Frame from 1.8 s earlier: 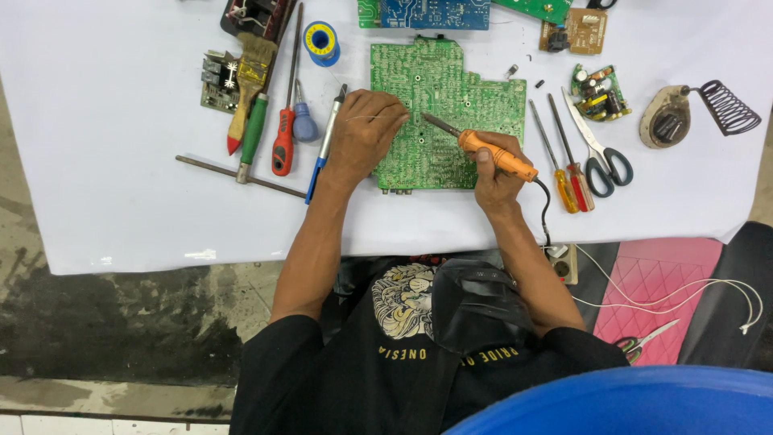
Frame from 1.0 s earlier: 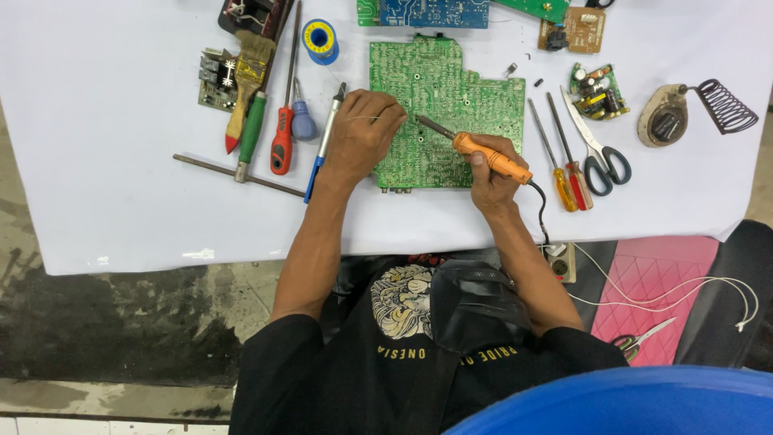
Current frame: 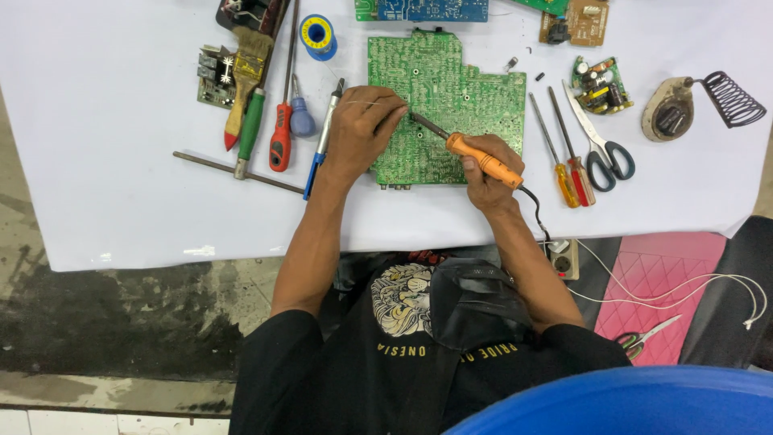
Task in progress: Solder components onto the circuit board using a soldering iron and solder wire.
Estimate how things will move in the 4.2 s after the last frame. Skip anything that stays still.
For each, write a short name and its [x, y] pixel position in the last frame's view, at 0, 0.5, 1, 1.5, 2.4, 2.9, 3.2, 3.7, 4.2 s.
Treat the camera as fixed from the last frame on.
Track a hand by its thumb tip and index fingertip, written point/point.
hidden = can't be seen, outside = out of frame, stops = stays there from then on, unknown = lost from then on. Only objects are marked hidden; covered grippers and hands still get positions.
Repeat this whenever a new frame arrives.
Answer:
orange-handled soldering iron: [467, 150] [475, 145] [472, 147] [470, 147] [469, 148] [467, 148] [467, 144] [450, 176] [456, 164]
thin solder wire: [374, 103] [378, 103] [376, 105] [376, 108] [374, 102] [374, 104] [377, 104] [371, 144] [372, 133]
left hand: [403, 106]/[403, 105] [406, 105]/[406, 104] [406, 105]/[404, 105] [405, 105]/[404, 103] [403, 103]/[402, 103] [405, 103]/[402, 104] [407, 101]/[404, 101] [397, 146]/[396, 142] [398, 135]/[397, 132]
right hand: [469, 155]/[466, 140] [475, 154]/[472, 136] [474, 152]/[471, 136] [470, 153]/[468, 136] [471, 154]/[468, 139] [470, 154]/[466, 139] [469, 151]/[466, 136] [451, 176]/[447, 166] [458, 164]/[454, 155]

